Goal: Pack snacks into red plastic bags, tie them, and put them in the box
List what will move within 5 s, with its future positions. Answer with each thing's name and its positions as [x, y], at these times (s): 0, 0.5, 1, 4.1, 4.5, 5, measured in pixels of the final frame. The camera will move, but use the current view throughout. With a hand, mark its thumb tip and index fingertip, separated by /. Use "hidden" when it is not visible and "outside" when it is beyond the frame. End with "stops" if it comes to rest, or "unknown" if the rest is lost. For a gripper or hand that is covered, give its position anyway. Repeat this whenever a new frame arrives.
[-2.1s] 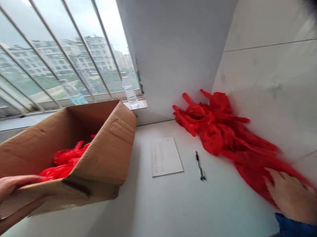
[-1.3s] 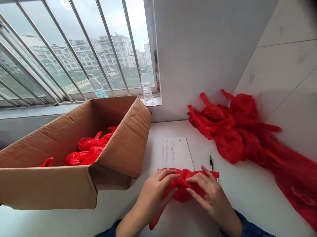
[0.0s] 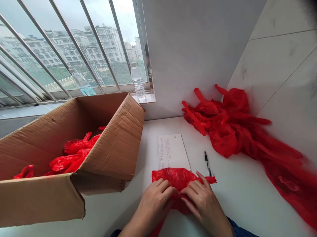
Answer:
red plastic bag of snacks: [177, 184] [180, 183] [188, 181] [177, 196] [176, 194] [188, 201]
left hand: [171, 198]/[175, 196] [159, 181]/[160, 185] [178, 181]/[182, 163] [146, 199]/[147, 179] [148, 202]/[150, 180] [154, 204]/[158, 182]
right hand: [186, 195]/[181, 197] [206, 183]/[204, 183] [196, 176]/[195, 162] [177, 207]/[166, 199] [179, 204]/[172, 199] [211, 208]/[204, 201]

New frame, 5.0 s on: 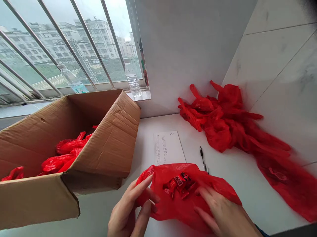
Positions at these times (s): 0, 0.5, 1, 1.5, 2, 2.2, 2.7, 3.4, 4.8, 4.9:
red plastic bag of snacks: [182, 196] [191, 200] [197, 204] [183, 192] [183, 200] [179, 198] [178, 189] [180, 191] [176, 194] [176, 194]
left hand: [147, 201]/[151, 178] [137, 233]/[121, 175] [173, 189]/[175, 194] [175, 171]/[173, 174] [177, 177]/[175, 184] [169, 170]/[173, 174] [160, 176]/[165, 175] [169, 204]/[161, 168] [178, 194]/[178, 173] [179, 193]/[178, 173]

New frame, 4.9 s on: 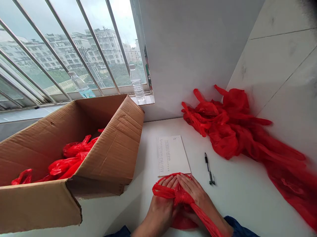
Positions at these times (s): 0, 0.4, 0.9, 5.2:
red plastic bag of snacks: [180, 203] [180, 202] [181, 202] [90, 135]

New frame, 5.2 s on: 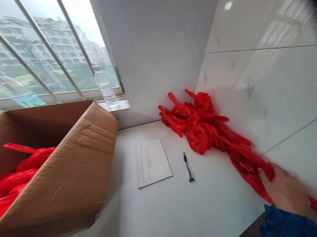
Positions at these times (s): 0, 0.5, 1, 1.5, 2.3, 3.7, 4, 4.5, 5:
red plastic bag of snacks: hidden hidden [202, 181] [165, 201] [158, 209] [166, 212] [161, 205] [163, 206] [162, 213]

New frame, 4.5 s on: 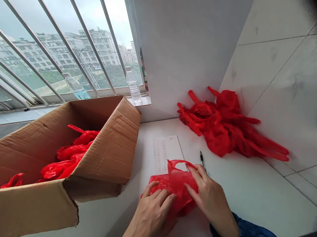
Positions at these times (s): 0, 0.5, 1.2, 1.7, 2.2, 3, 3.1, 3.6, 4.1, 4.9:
red plastic bag of snacks: [177, 191] [178, 195] [169, 181] [172, 173] [173, 175] [172, 185] [171, 185] [172, 185] [171, 188] [168, 200]
left hand: [174, 214]/[179, 198] [148, 209]/[149, 189] [147, 202]/[134, 173] [160, 170]/[162, 171] [165, 168]/[158, 149] [170, 163]/[170, 165] [172, 165]/[171, 166] [171, 169]/[167, 159] [166, 166]/[169, 161] [157, 190]/[160, 189]
right hand: [190, 183]/[185, 168] [201, 179]/[202, 175] [208, 188]/[205, 160] [177, 166]/[174, 165] [177, 160]/[177, 149] [168, 161]/[167, 153] [174, 154]/[167, 156] [172, 160]/[175, 158] [169, 177]/[174, 174] [180, 196]/[185, 198]

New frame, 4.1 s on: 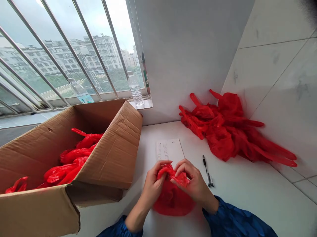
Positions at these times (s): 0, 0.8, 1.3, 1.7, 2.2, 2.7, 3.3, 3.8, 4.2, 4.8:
red plastic bag of snacks: [173, 194] [170, 207] [169, 206] [172, 205] [169, 208] [168, 205] [169, 208] [171, 207] [169, 205] [172, 203]
left hand: [169, 171]/[172, 165] [160, 196]/[163, 195] [154, 190]/[157, 187] [161, 196]/[165, 203] [164, 198]/[165, 207] [151, 187]/[153, 191] [141, 184]/[141, 187] [140, 182]/[142, 177] [138, 184]/[135, 179] [163, 197]/[163, 185]
right hand: [172, 182]/[177, 180] [183, 202]/[188, 205] [188, 205]/[195, 210] [187, 222]/[189, 203] [182, 207]/[172, 185] [194, 203]/[182, 188] [206, 208]/[193, 194] [207, 221]/[200, 194] [212, 214]/[209, 220] [182, 196]/[177, 174]

